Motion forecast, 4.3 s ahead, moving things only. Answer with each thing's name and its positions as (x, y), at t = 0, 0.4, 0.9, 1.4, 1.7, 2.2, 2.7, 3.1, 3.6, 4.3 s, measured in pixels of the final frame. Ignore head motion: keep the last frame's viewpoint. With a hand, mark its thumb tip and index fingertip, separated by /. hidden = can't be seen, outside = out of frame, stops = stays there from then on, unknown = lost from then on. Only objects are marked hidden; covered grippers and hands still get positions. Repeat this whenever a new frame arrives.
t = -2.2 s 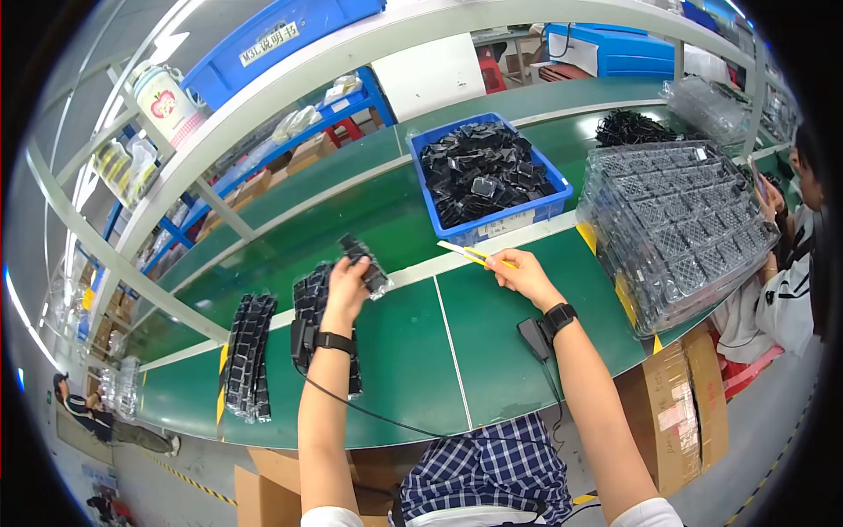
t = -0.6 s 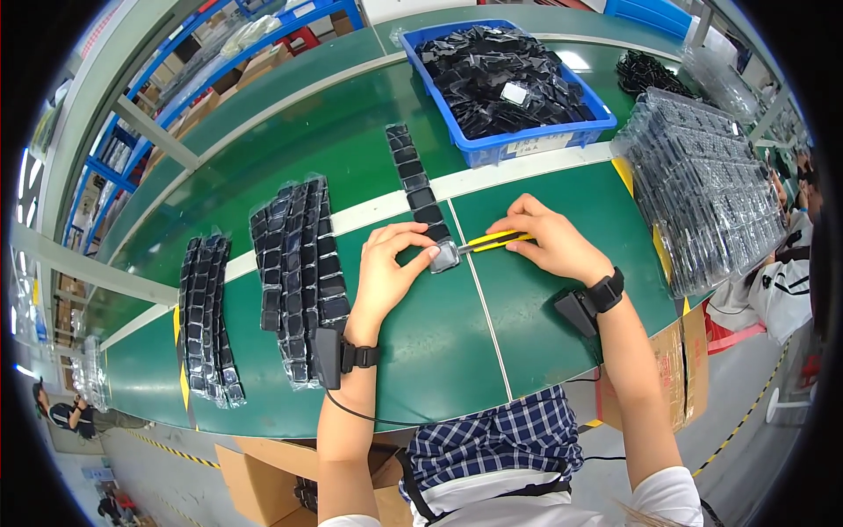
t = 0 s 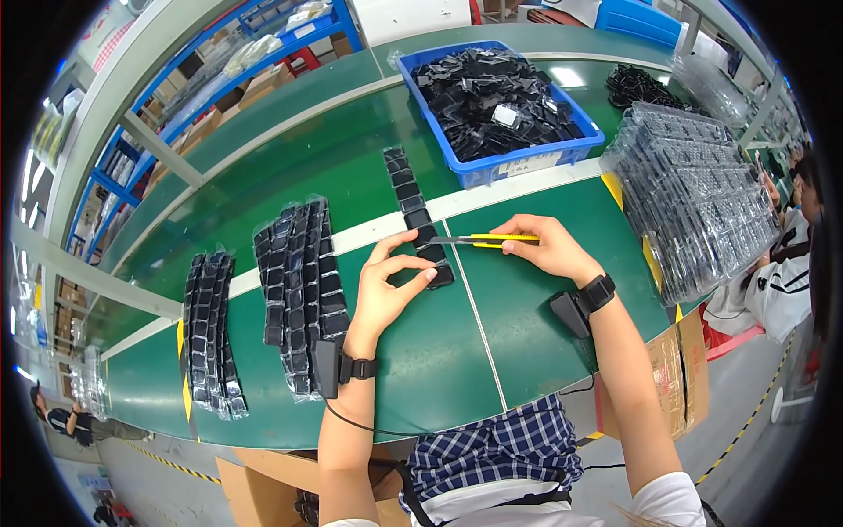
yellow utility knife: (487, 240) (489, 260) (479, 266) (470, 258) (465, 260) (494, 241) (471, 252) (470, 265) (462, 262) (465, 246)
bunch of small black squares: hidden hidden hidden hidden hidden (413, 273) hidden hidden hidden (395, 280)
left hand: (431, 276)/(430, 264) (433, 272)/(430, 263) (433, 272)/(430, 262) (435, 272)/(432, 261) (434, 273)/(433, 263) (407, 268)/(403, 259) (439, 293)/(437, 277) (431, 272)/(427, 264) (432, 270)/(426, 263) (389, 274)/(382, 263)
right hand: (502, 247)/(494, 234) (495, 271)/(491, 253) (496, 274)/(480, 255) (485, 257)/(469, 253) (479, 258)/(463, 254) (512, 242)/(496, 232) (493, 255)/(473, 243) (491, 266)/(471, 259) (477, 263)/(460, 259) (484, 252)/(468, 241)

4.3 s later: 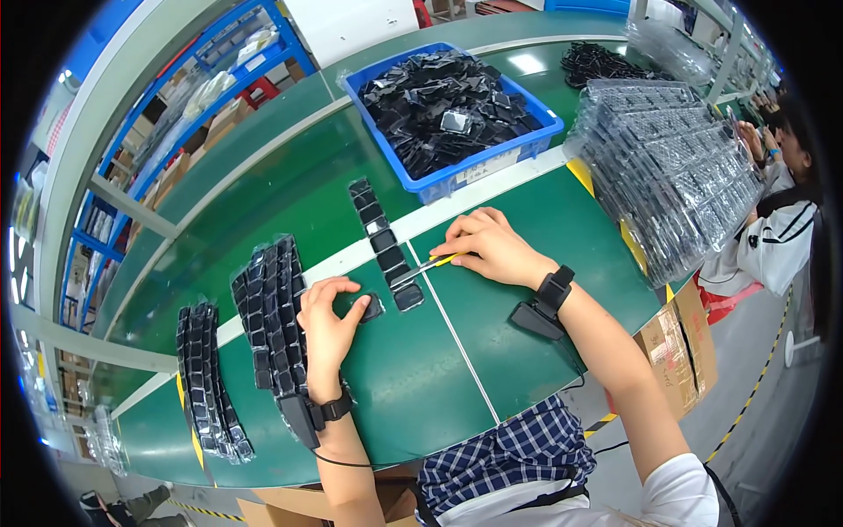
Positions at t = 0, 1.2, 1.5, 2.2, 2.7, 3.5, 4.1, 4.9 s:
yellow utility knife: (435, 262) (432, 278) (468, 269) (437, 260) (447, 274) (442, 270) (446, 250) (453, 274)
strip of wrapped black parts: (385, 245) (389, 246) (387, 247) (389, 243) (390, 248) (395, 246) (392, 247) (399, 258)
left hand: (364, 302)/(355, 293) (401, 287)/(396, 282) (400, 287)/(394, 282) (410, 313)/(404, 293) (400, 284)/(397, 279) (407, 278)/(399, 274) (369, 296)/(361, 285) (414, 294)/(407, 291)
right hand: (455, 264)/(437, 257) (450, 275)/(431, 274) (482, 265)/(464, 265) (459, 262)/(438, 255) (464, 274)/(444, 272) (458, 263)/(439, 263) (466, 253)/(447, 244) (470, 274)/(451, 270)

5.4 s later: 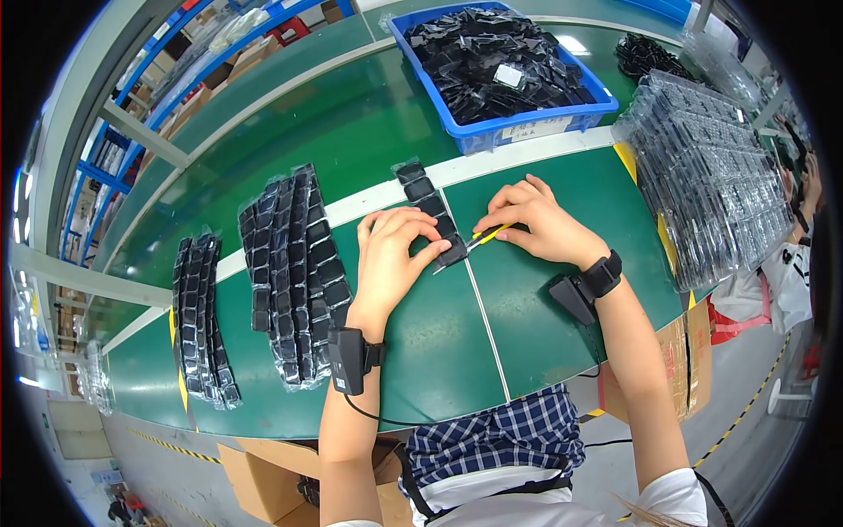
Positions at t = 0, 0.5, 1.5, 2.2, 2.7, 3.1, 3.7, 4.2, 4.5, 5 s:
strip of wrapped black parts: (431, 211) (432, 213) (438, 218) (437, 216) (437, 216) (441, 219) (439, 220) (439, 220) (433, 223) (442, 236)
left hand: (443, 245)/(431, 239) (445, 243)/(433, 239) (450, 248)/(438, 242) (420, 252)/(411, 239) (440, 250)/(437, 239) (438, 245)/(432, 240) (416, 232)/(410, 229) (425, 273)/(423, 243) (432, 260)/(430, 249) (436, 254)/(429, 249)
right hand: (501, 238)/(481, 233) (513, 242)/(491, 234) (514, 239)/(495, 233) (508, 225)/(489, 212) (505, 237)/(486, 229) (496, 241)/(478, 234) (511, 233)/(493, 227) (499, 231)/(479, 217) (502, 239)/(481, 228) (503, 252)/(482, 245)

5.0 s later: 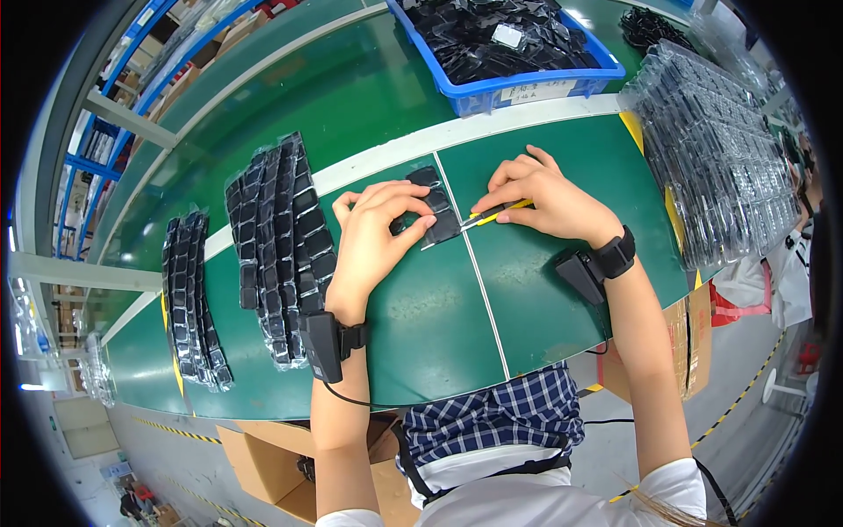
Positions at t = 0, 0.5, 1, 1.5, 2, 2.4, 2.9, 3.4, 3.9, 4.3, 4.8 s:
yellow utility knife: (485, 215) (488, 216) (480, 191) (484, 207) (470, 210) (481, 215) (492, 191) (489, 200) (490, 213) (483, 212) (501, 214)
strip of wrapped black parts: (436, 203) (437, 205) (433, 203) (438, 203) (439, 210) (444, 214) (442, 215) (444, 217) (445, 222) stops
left hand: (430, 223)/(423, 217) (428, 220)/(423, 217) (391, 219)/(382, 205) (427, 223)/(425, 213) (429, 219)/(422, 212) (434, 222)/(428, 213) (378, 197)/(371, 192) (429, 252)/(431, 219) (430, 220)/(427, 212) (435, 222)/(427, 214) (432, 228)/(424, 212)
right hand: (501, 221)/(479, 213) (503, 211)/(483, 210) (504, 198)/(482, 182) (501, 211)/(479, 203) (489, 214)/(468, 208) (500, 218)/(479, 212) (518, 198)/(496, 183) (509, 209)/(486, 194) (508, 220)/(484, 210) (500, 215)/(478, 209) (522, 211)/(502, 207)

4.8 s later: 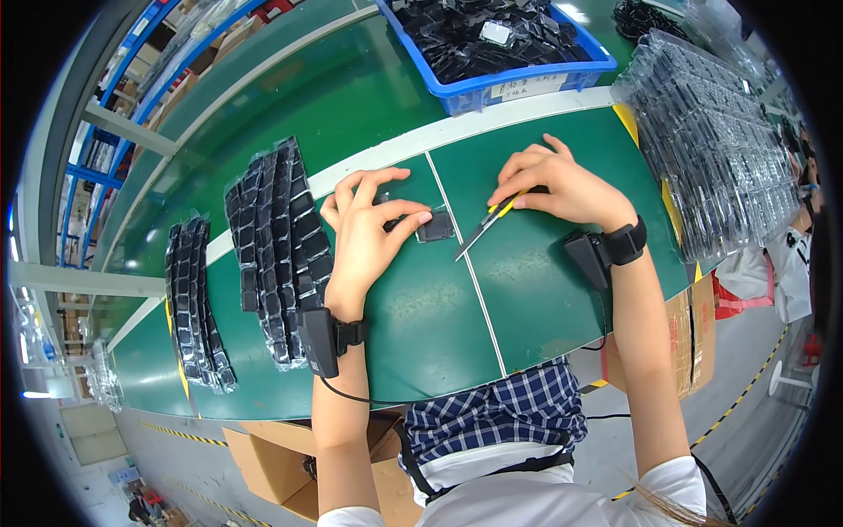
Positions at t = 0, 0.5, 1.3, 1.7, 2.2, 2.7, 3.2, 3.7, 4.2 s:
yellow utility knife: (497, 212) (516, 166) (512, 173) (512, 174) (506, 175) (492, 182) (494, 184) (492, 176) (497, 169)
strip of wrapped black parts: (436, 225) (437, 227) (372, 210) hidden hidden hidden hidden hidden hidden
strip of wrapped black parts: hidden hidden hidden hidden hidden hidden hidden (320, 242) (337, 223)
bunch of small black squares: (376, 222) (376, 222) (376, 222) (381, 223) (377, 217) (476, 55) (473, 32) hidden hidden
left hand: (427, 227)/(420, 212) (411, 235)/(397, 205) (377, 233)/(361, 193) (393, 246)/(404, 186) (384, 229)/(392, 204) (480, 78)/(481, 62) (467, 56)/(470, 28) (298, 198)/(295, 165) (359, 271)/(342, 239)
right hand: (517, 208)/(497, 205) (536, 173)/(515, 157) (532, 177)/(514, 163) (531, 178)/(512, 168) (525, 180)/(507, 170) (512, 189)/(497, 179) (510, 192)/(494, 181) (516, 180)/(500, 169) (520, 174)/(503, 162)

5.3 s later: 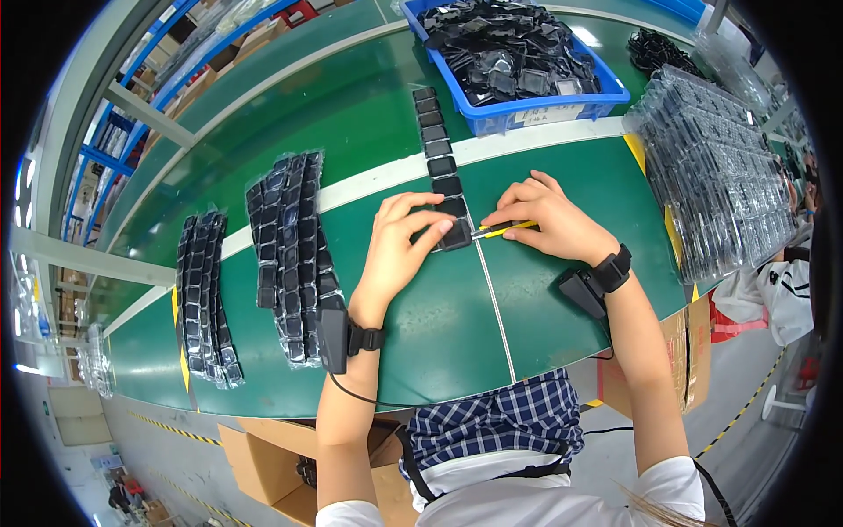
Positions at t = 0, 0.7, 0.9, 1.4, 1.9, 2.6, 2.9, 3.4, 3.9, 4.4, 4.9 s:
yellow utility knife: (491, 231) (482, 224) (482, 226) (504, 204) (492, 217) (490, 215) (491, 223) (484, 221) (510, 209) (500, 197) (495, 210)
small wrapped black square: hidden hidden hidden hidden hidden hidden hidden hidden (441, 226) (417, 235) hidden
left hand: (448, 232)/(447, 222) (450, 225)/(445, 216) (450, 227)/(445, 217) (416, 228)/(413, 219) (449, 261)/(452, 237) (453, 241)/(457, 230) (451, 220)/(448, 211) (454, 222)/(447, 216) (433, 213)/(427, 208) (413, 223)/(405, 220) (451, 241)/(451, 226)
right hand: (509, 237)/(490, 227) (497, 230)/(478, 221) (500, 228)/(481, 222) (524, 213)/(506, 199) (514, 222)/(493, 208) (512, 219)/(492, 205) (512, 226)/(492, 216) (505, 223)/(486, 216) (534, 211)/(516, 202) (524, 205)/(505, 191) (515, 216)/(495, 201)

